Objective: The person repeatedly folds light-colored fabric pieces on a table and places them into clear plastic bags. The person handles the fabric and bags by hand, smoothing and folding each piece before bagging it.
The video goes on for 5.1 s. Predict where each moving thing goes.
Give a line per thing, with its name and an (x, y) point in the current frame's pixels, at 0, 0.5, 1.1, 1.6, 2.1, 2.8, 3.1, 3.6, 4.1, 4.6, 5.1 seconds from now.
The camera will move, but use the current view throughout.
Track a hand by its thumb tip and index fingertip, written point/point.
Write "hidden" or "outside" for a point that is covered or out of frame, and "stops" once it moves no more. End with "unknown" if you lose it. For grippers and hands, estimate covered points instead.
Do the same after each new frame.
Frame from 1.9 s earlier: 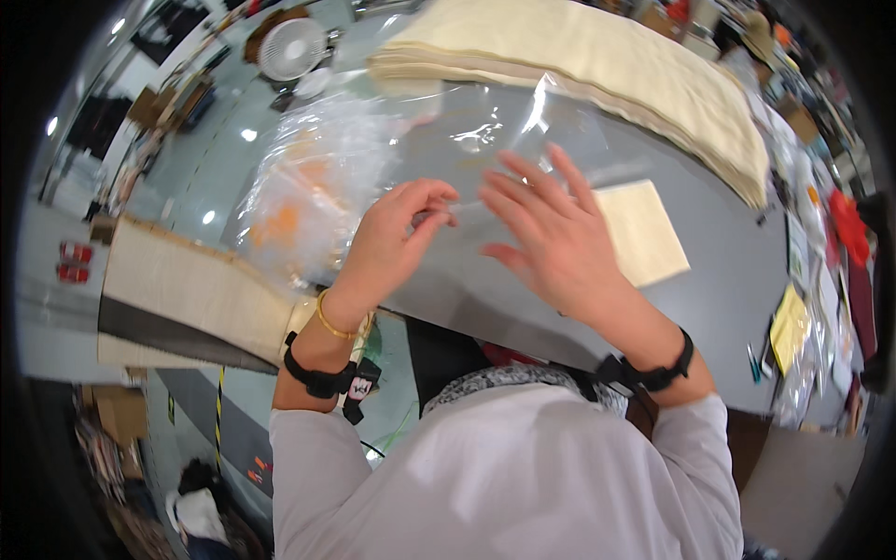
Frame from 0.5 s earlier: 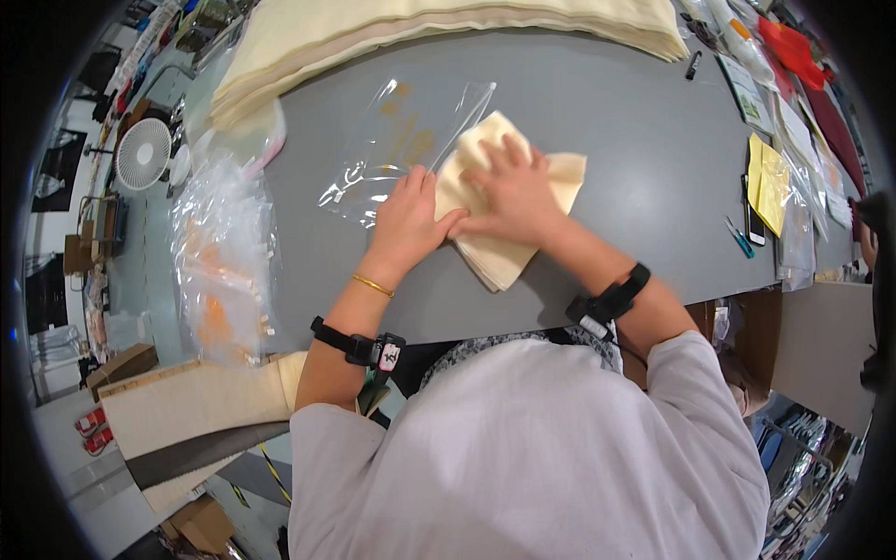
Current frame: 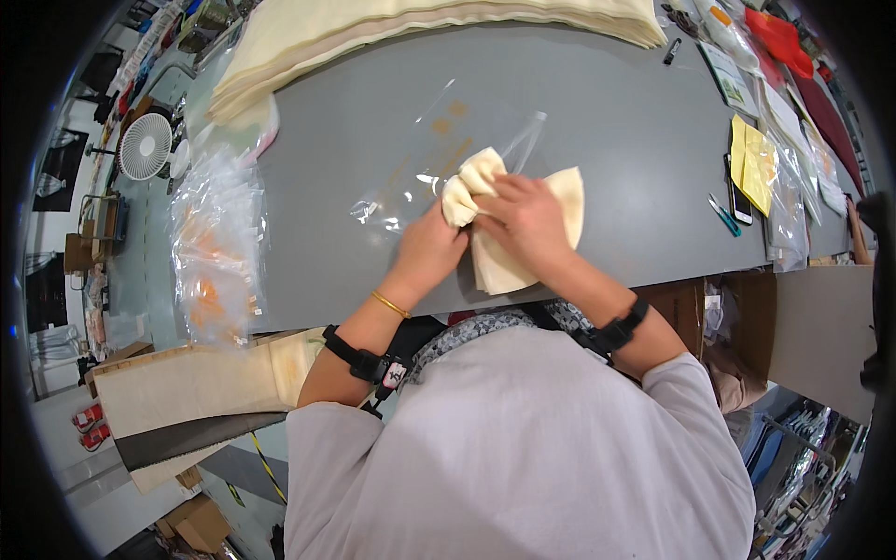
cream fabric piece: (512, 221) (453, 166) (426, 151) (433, 160) (432, 159) (445, 159) (443, 167) (450, 166) (403, 211) (332, 432) (282, 379)
clear plastic bag with orange logo: (441, 157) (426, 152) (420, 148) (431, 155) (432, 156) (448, 156) (446, 163) (453, 163) (405, 207) (329, 432) (281, 380)
left hand: (460, 227)/(463, 203) (443, 261)/(455, 221) (509, 274)/(488, 218) (433, 197)/(429, 167) (459, 155)/(464, 115) (475, 147)/(477, 120) (491, 87)/(492, 80) (491, 89)/(493, 90) (415, 146)/(416, 143) (346, 435)/(351, 414) (303, 376)/(307, 364)
right hand: (488, 219)/(485, 199) (477, 220)/(455, 186) (440, 206)/(417, 190) (479, 209)/(459, 173) (475, 212)/(463, 169) (518, 220)/(520, 202) (513, 107)/(521, 105) (506, 188)/(522, 190) (464, 232)/(471, 229) (379, 349)/(371, 339) (400, 263)/(379, 252)

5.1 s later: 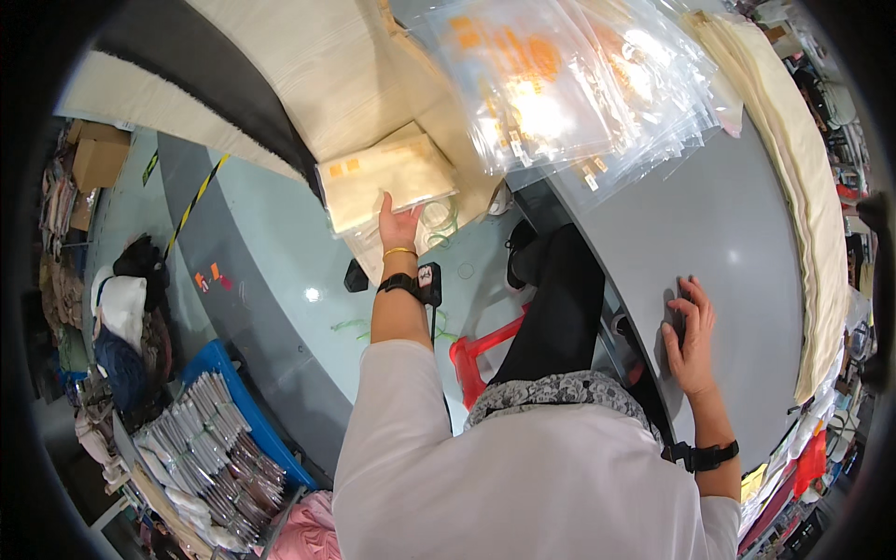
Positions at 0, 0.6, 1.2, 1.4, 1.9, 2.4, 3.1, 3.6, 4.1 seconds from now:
cream fabric piece: (385, 182) (421, 216) stops
clear plastic bag with orange logo: (386, 182) (421, 216) stops
cream fabric piece: hidden (835, 199) (824, 241) (822, 249) (827, 292) (626, 228) (760, 450) (733, 388) (747, 405)
left hand: (381, 192)/(394, 187) (380, 204)/(396, 209) (464, 11)/(466, 18) (742, 126)/(735, 133) (784, 168)/(774, 177) outside (746, 419)/(752, 427) (777, 285)/(780, 287) (766, 269)/(766, 273)
right hand: (669, 327)/(675, 305) (650, 330)/(661, 306) (803, 354)/(806, 351) (801, 363)/(804, 359) (797, 432)/(803, 424) (742, 435)/(736, 425) (718, 473)/(719, 476) (692, 475)/(693, 478) (652, 508)/(652, 510)

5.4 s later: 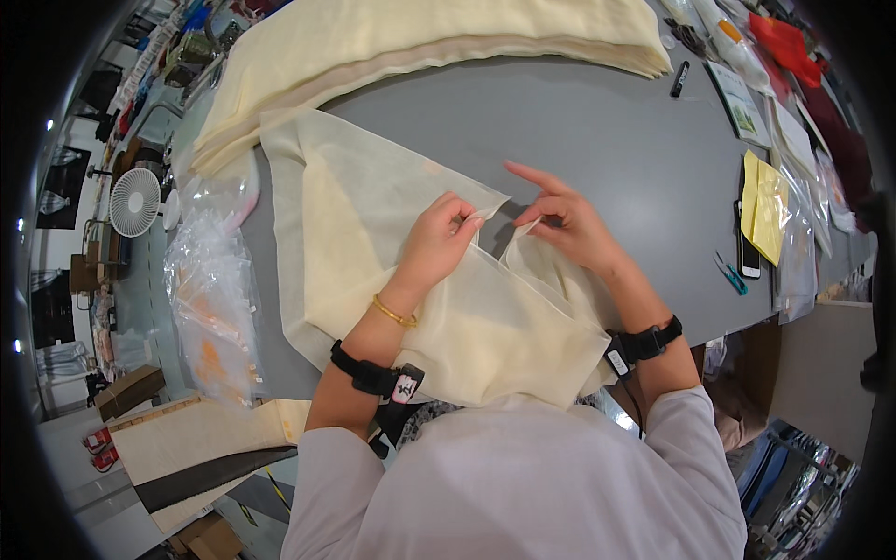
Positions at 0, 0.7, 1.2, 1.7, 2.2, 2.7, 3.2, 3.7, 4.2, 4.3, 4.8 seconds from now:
cream fabric piece: (413, 280) (472, 169) (314, 153) (411, 241) (448, 213) (436, 241) (452, 295) (442, 243) (440, 261) (438, 249) (434, 201)
left hand: (480, 221)/(469, 224) (50, 248)/(46, 237) unknown

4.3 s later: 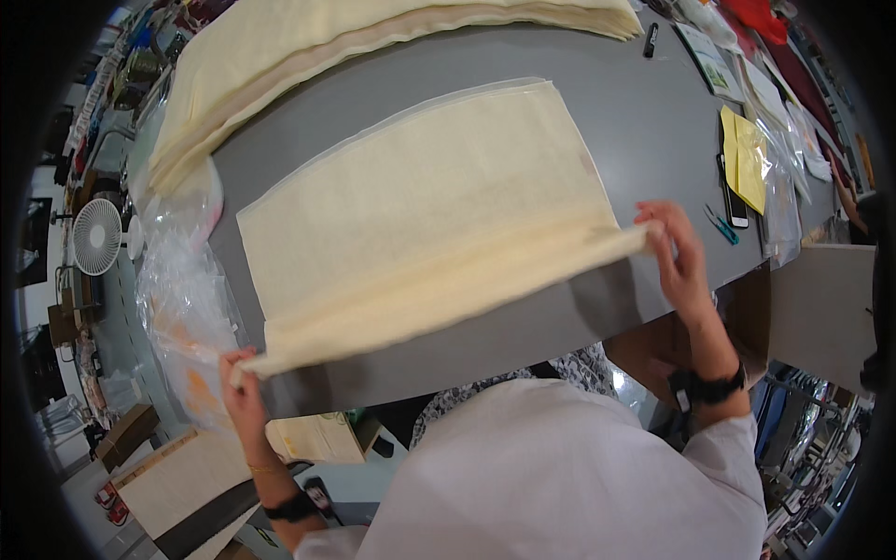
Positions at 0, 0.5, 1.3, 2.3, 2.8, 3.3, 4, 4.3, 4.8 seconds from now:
cream fabric piece: (427, 231) (412, 182) (439, 245) (450, 242) (422, 249) (422, 249) (422, 249) (422, 249) (427, 223)
clear plastic bag with orange logo: hidden hidden hidden hidden (201, 355) (202, 368) (395, 405) (418, 396) (260, 197)
left hand: (249, 363)/(251, 354) (256, 236)/(237, 216) (349, 268)/(363, 261) (445, 260)/(403, 218) (217, 344)/(215, 347) (215, 361)/(205, 352) (313, 421)/(310, 414) (353, 409)/(351, 404) (324, 256)/(286, 236)
right hand: (642, 228)/(641, 220) (552, 91)/(573, 92) (439, 235)/(425, 187) (504, 136)/(505, 114) (426, 284)/(398, 248) (372, 298)/(326, 265) (444, 324)/(451, 316) (454, 331)/(456, 326) (440, 210)/(428, 158)

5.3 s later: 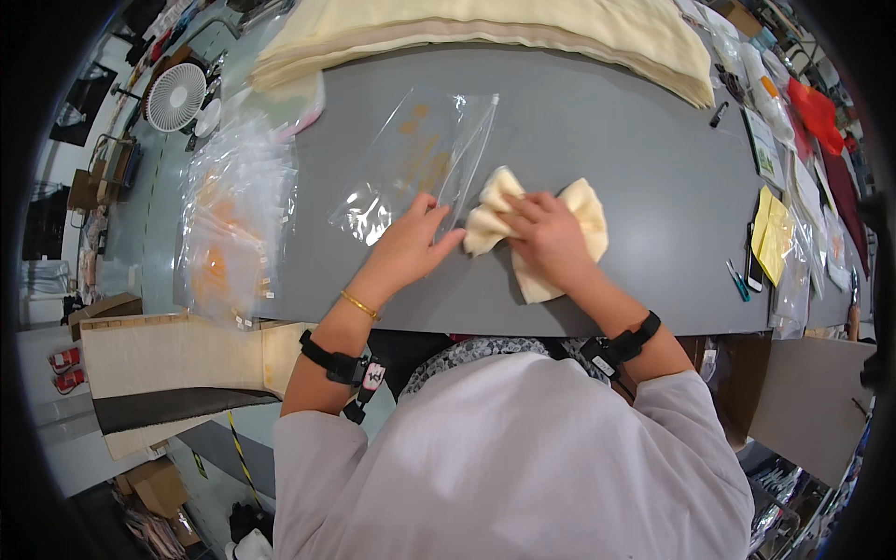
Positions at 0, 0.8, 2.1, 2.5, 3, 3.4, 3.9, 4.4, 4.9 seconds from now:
cream fabric piece: (539, 232) (476, 200) (451, 165) (454, 167) (467, 165) (468, 171) stops
clear plastic bag with orange logo: (417, 165) (465, 169) (455, 166) (456, 168) (468, 165) (469, 171) stops
left hand: (456, 239)/(444, 216) (452, 265)/(470, 228) (469, 203)/(486, 160) (472, 199)/(477, 152) (481, 188)/(473, 154) (493, 205)/(486, 160) (515, 232)/(507, 178) (497, 223)/(505, 180) (466, 274)/(472, 259)
right hand: (511, 242)/(502, 215) (496, 248)/(477, 201) (491, 243)/(472, 195) (493, 220)/(485, 188) (515, 239)/(526, 245) (512, 242)/(516, 247) (528, 180)/(524, 139) (534, 208)/(526, 172) (507, 267)/(498, 259)

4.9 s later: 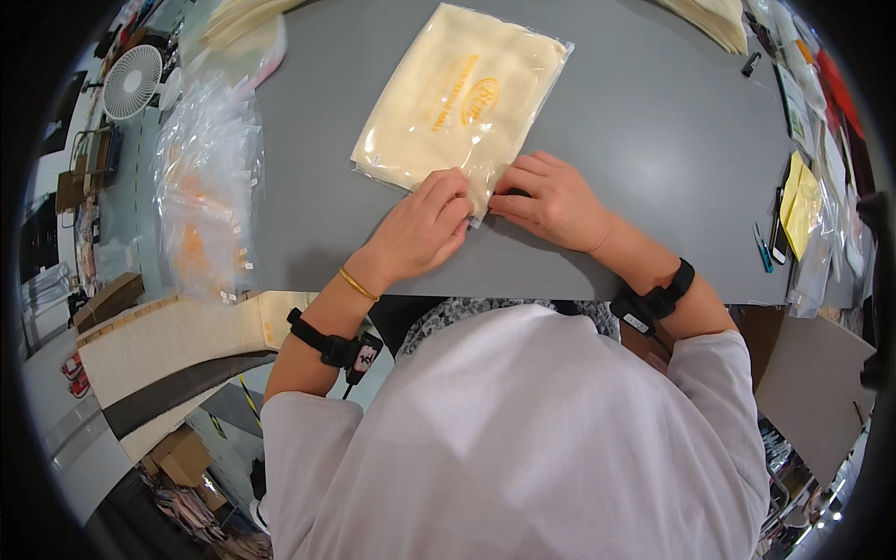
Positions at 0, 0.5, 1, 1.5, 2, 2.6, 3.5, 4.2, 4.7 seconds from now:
cream fabric piece: (462, 108) (464, 107) (465, 119) (470, 115) (465, 117) (456, 130) (450, 135) (466, 181) (538, 110)
clear plastic bag with orange logo: (463, 108) (465, 108) (466, 120) (471, 115) (466, 117) (457, 130) (456, 138) (246, 78) (253, 78)
left hand: (461, 224)/(466, 209) (470, 235)/(469, 223) (556, 51)/(559, 49) (565, 47)/(562, 45) (517, 62)/(515, 56) (495, 204)/(487, 203) (368, 124)/(364, 126) (251, 155)/(242, 130) (461, 230)/(470, 193)
right hand: (507, 217)/(496, 207) (547, 167)/(546, 159) (566, 60)/(578, 67) (533, 131)/(548, 137) (550, 149)/(558, 157) (539, 79)/(553, 91) (482, 192)/(461, 174) (494, 256)/(475, 229) (673, 95)/(654, 82)

